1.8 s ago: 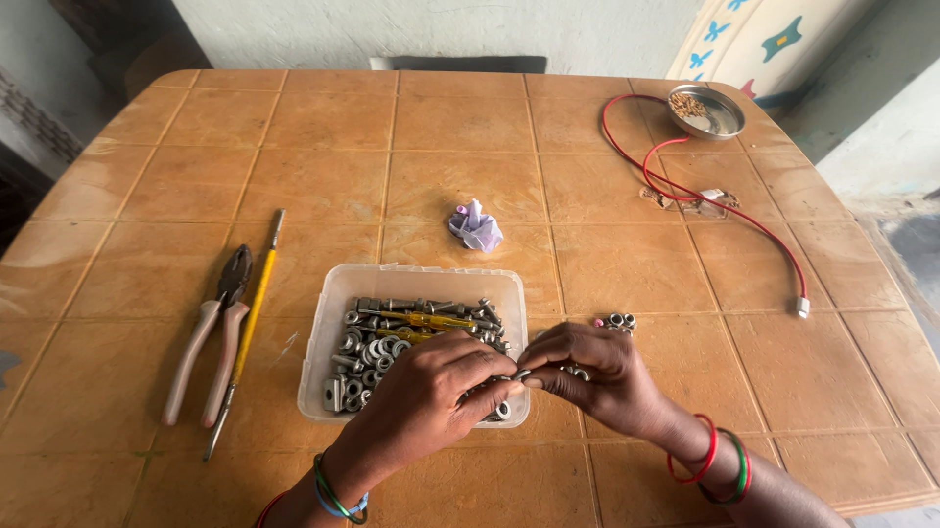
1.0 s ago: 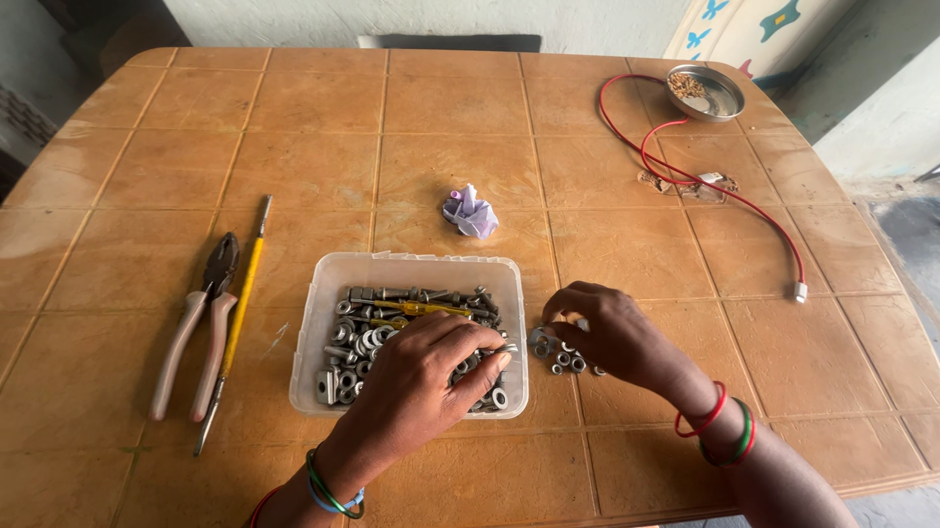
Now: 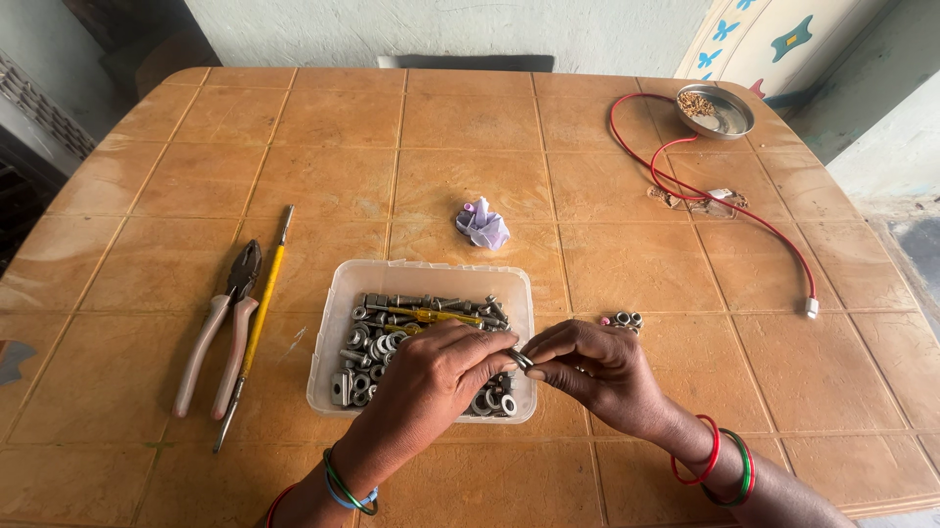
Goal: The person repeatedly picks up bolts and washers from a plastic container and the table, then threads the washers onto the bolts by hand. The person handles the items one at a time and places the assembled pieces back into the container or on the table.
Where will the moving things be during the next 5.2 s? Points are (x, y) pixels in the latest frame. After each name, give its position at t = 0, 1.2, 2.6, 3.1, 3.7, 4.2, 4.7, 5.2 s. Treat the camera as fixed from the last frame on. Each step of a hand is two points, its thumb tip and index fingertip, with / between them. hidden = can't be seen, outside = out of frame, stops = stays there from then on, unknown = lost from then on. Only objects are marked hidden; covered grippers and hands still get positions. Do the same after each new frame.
steel bolt with washers: (514, 356) (514, 361) (514, 354) (515, 354) (523, 366) (527, 378) (521, 393) (521, 390)
flat steel washer: (524, 362) (524, 362) (531, 354) (529, 353) (533, 365) (535, 379) (530, 394) (528, 392)
left hand: (508, 368)/(508, 340) (513, 376)/(522, 347) (510, 371)/(512, 341) (513, 371)/(512, 342) (517, 387)/(518, 350) (518, 397)/(546, 356) (523, 422)/(545, 375) (516, 407)/(540, 377)
right hand: (541, 373)/(536, 362) (544, 368)/(533, 348) (545, 363)/(536, 351) (539, 368)/(539, 356) (542, 374)/(533, 357) (548, 380)/(546, 349) (541, 395)/(537, 355) (538, 397)/(529, 351)

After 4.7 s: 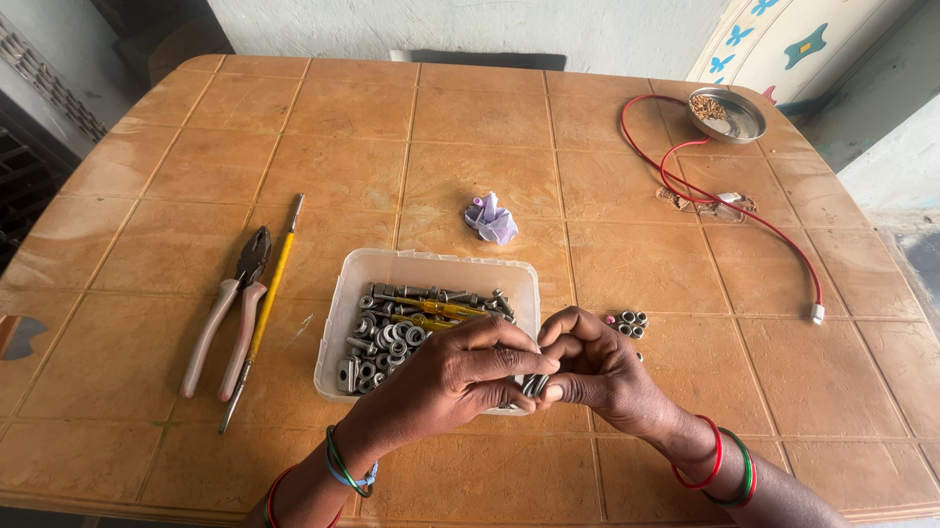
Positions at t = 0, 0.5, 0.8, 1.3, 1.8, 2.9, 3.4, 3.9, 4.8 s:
steel bolt with washers: (530, 384) (530, 382) (532, 381) (532, 377) (534, 375) (529, 341) (530, 348) (530, 353) (533, 359)
flat steel washer: (539, 386) (537, 383) (540, 382) (538, 378) (540, 375) (535, 341) (535, 348) (533, 353) (536, 359)
left hand: (532, 412)/(556, 366) (525, 398)/(551, 368) (528, 406)/(555, 363) (530, 393)/(550, 364) (526, 392)/(558, 356) (515, 352)/(535, 325) (519, 360)/(534, 332) (521, 364)/(533, 336) (519, 363)/(523, 345)
right hand: (549, 388)/(546, 348) (546, 389)/(538, 344) (546, 390)/(546, 354) (545, 387)/(543, 357) (551, 379)/(548, 357) (557, 347)/(551, 336) (555, 351)/(545, 340) (551, 356)/(545, 346) (546, 371)/(539, 343)

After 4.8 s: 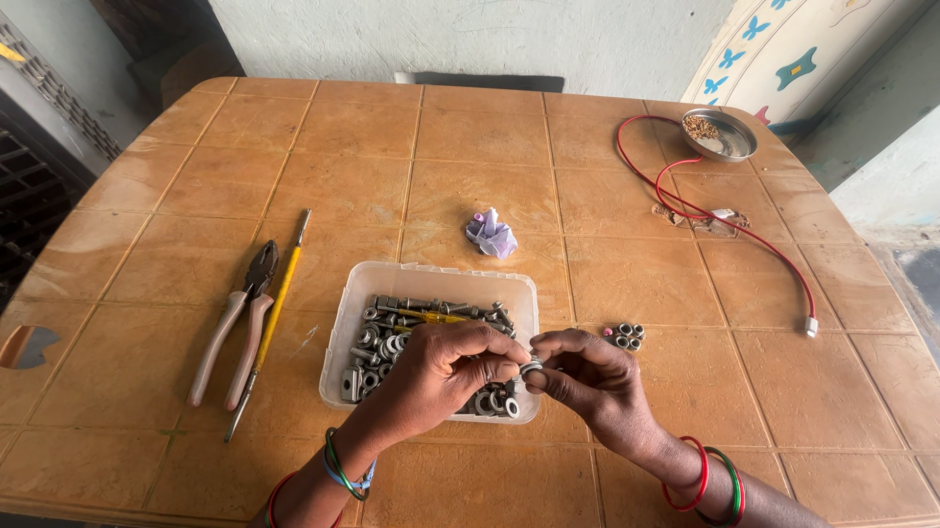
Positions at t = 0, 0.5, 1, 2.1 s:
steel bolt with washers: (530, 368) (533, 361) (530, 361) (413, 361)
left hand: (517, 371)/(521, 354) (520, 380)/(529, 351) (517, 371)/(521, 348) (328, 258)/(313, 233)
right hand: (544, 381)/(536, 353) (554, 367)/(543, 346) (551, 366)/(535, 350) (429, 358)/(413, 345)

